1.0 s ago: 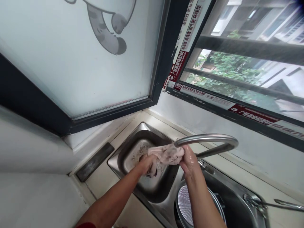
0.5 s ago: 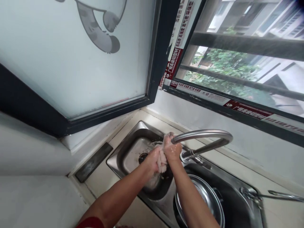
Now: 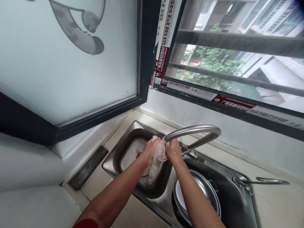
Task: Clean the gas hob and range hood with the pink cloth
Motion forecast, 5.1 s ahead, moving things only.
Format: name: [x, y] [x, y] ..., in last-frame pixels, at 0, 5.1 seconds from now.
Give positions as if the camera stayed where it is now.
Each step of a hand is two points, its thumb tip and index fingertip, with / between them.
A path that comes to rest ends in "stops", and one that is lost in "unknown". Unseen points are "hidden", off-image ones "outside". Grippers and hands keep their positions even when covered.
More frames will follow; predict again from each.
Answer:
pink cloth: [158, 154] [176, 174]
right hand: [167, 141]/[168, 138] [177, 161]/[175, 161]

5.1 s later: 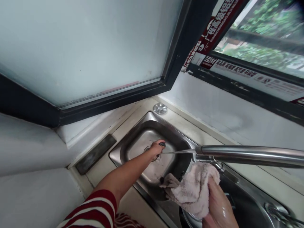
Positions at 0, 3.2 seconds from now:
pink cloth: [195, 187] [162, 157]
left hand: [166, 148]/[166, 143] [158, 147]/[167, 149]

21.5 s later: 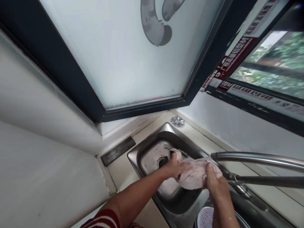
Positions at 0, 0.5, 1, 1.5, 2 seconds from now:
pink cloth: [195, 174] [205, 183] [195, 170] [188, 167] [189, 168]
right hand: [205, 163]/[201, 168] [212, 168]/[206, 161] [217, 166]/[208, 165] [209, 158]/[203, 157] [196, 151]/[191, 150]

